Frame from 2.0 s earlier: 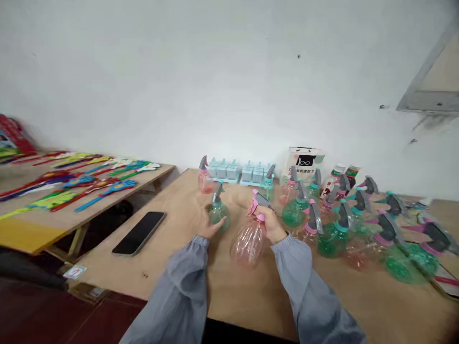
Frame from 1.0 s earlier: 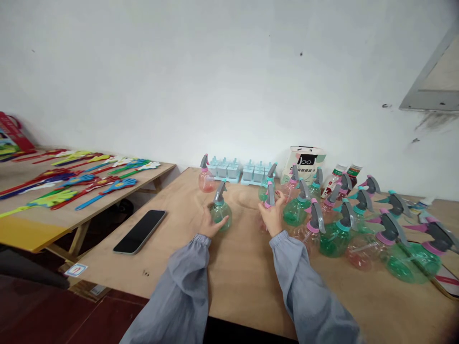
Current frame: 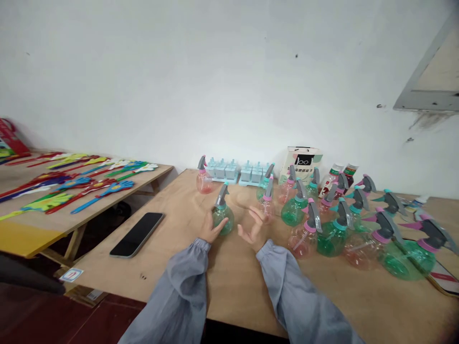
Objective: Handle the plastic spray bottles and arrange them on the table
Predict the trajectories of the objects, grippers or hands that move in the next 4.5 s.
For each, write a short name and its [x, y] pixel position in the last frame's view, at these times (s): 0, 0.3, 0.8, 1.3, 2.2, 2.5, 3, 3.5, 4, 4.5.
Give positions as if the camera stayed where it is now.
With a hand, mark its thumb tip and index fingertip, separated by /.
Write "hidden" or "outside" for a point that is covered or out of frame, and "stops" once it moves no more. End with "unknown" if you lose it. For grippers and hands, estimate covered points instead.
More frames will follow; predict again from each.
green spray bottle: [222, 214] [237, 228] [243, 231] [246, 238] [245, 246] [242, 242] [241, 244] [241, 242] [268, 240] [267, 240]
pink spray bottle: [204, 178] [204, 178] [204, 178] [207, 197] [210, 219] [210, 221] [210, 222] [211, 221] [212, 220] [212, 225]
left hand: [226, 217]/[218, 204] [220, 220]/[225, 213] [213, 178]/[207, 172] [214, 203]/[213, 197] [216, 223]/[217, 212] [216, 223]/[218, 212] [217, 224]/[218, 213] [216, 223]/[218, 212] [217, 224]/[216, 210] [218, 228]/[201, 213]
right hand: [238, 225]/[246, 210] [227, 216]/[239, 198] [238, 217]/[233, 206] [242, 206]/[235, 202] [245, 216]/[241, 214] [249, 211]/[245, 207] [250, 211]/[247, 207] [253, 211]/[250, 208] [261, 223]/[271, 210] [266, 235]/[271, 226]

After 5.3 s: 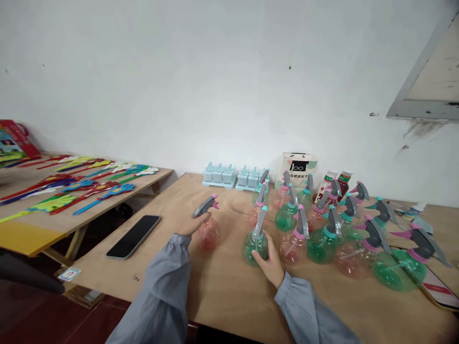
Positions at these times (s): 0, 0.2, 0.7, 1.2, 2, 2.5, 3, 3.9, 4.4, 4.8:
pink spray bottle: [208, 228] [211, 231] [219, 237] [218, 240] [215, 242] [216, 241] [215, 236] [200, 220] [198, 182] [199, 181]
left hand: [211, 211]/[214, 203] [210, 208]/[217, 202] [216, 210]/[221, 204] [220, 216]/[225, 208] [217, 218]/[220, 216] [218, 216]/[219, 215] [217, 213]/[218, 212] [205, 222]/[193, 211] [204, 185]/[197, 182] [202, 183]/[202, 183]
right hand: [253, 250]/[260, 230] [253, 250]/[259, 231] [253, 253]/[258, 233] [253, 252]/[259, 233] [253, 251]/[258, 232] [253, 251]/[258, 232] [253, 251]/[258, 232] [253, 255]/[258, 233] [249, 263]/[255, 234] [244, 265]/[255, 240]

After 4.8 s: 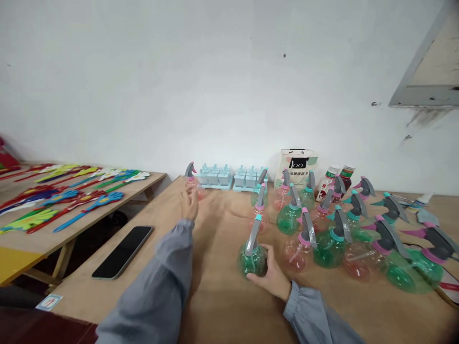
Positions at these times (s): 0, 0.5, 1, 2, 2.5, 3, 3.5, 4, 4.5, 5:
pink spray bottle: [258, 211] [258, 211] [258, 211] [259, 215] [260, 216] [260, 218] [258, 219] [259, 220] [258, 224] [254, 238]
green spray bottle: [252, 256] [242, 259] [225, 281] [232, 287] [232, 285] [229, 287] [205, 242] [178, 231] [173, 206] [181, 199]
left hand: [195, 188]/[196, 187] [248, 251]/[251, 223] [226, 235]/[243, 229] [243, 249]/[257, 242] [241, 245]/[256, 237] [241, 244]/[252, 237] [210, 220]/[215, 210] [186, 224]/[177, 209] [182, 205]/[167, 198] [190, 200]/[175, 192]
right hand: [246, 275]/[256, 247] [235, 284]/[248, 250] [257, 234]/[267, 221] [249, 227]/[269, 213] [251, 229]/[269, 215] [251, 231]/[268, 217] [251, 232]/[268, 218] [251, 233]/[267, 218] [251, 240]/[267, 223] [247, 254]/[262, 233]

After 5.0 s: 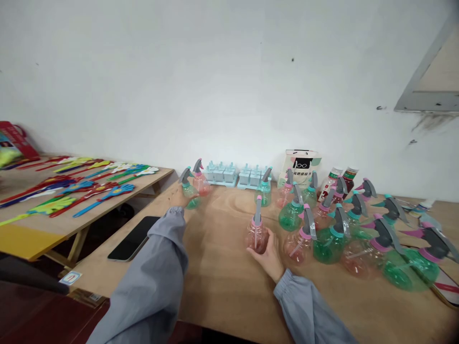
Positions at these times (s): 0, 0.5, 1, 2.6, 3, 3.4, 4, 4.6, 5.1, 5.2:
pink spray bottle: [257, 232] [251, 237] [243, 237] [235, 261] [235, 264] [237, 263] [181, 217] [174, 207] stops
green spray bottle: [264, 190] [264, 190] [264, 190] [261, 192] [261, 190] [261, 191] [256, 217] [255, 239] stops
left hand: [198, 194]/[184, 187] [224, 217]/[222, 205] [249, 214]/[246, 206] [245, 233]/[242, 236] [246, 234]/[245, 237] [247, 232]/[245, 236] [184, 200]/[184, 194] [178, 193]/[176, 191] [182, 195]/[180, 192] [182, 195]/[177, 190]
right hand: [250, 247]/[264, 229] [243, 254]/[258, 233] [243, 267]/[254, 233] [255, 202]/[268, 195] [256, 197]/[271, 194] [257, 199]/[270, 195] [250, 226]/[265, 216] [250, 252]/[266, 232] [248, 254]/[266, 234] [248, 255]/[266, 234]

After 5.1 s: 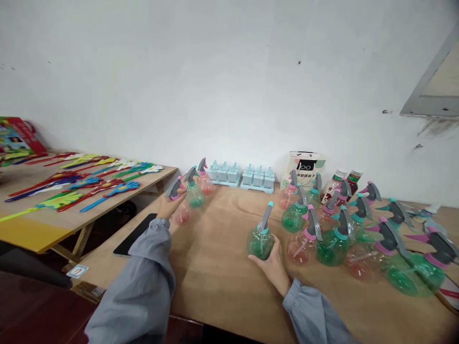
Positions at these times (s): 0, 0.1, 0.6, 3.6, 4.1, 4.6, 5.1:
green spray bottle: [261, 239] [260, 239] [258, 242] [248, 264] [247, 271] [240, 281] [253, 268]
left hand: [186, 193]/[184, 191] [186, 193]/[182, 189] [248, 248]/[245, 215] [253, 235]/[264, 227] [255, 240]/[266, 234] [250, 249]/[264, 243] [261, 237]/[266, 235]

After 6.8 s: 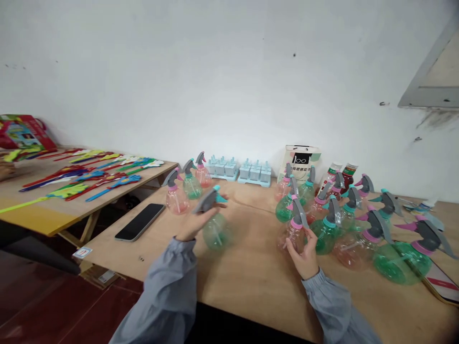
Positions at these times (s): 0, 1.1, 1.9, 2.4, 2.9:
green spray bottle: [214, 225] [156, 215] [156, 219] stops
pink spray bottle: [294, 235] [279, 244] [248, 251] [249, 268] [253, 269]
left hand: [221, 208]/[223, 198] [165, 217]/[137, 209] [258, 234]/[254, 211] [256, 240]/[264, 221] [259, 242]/[269, 228]
right hand: [287, 239]/[303, 226] [270, 254]/[281, 233] [272, 239]/[285, 219] [278, 208]/[298, 200] [277, 211]/[293, 202]

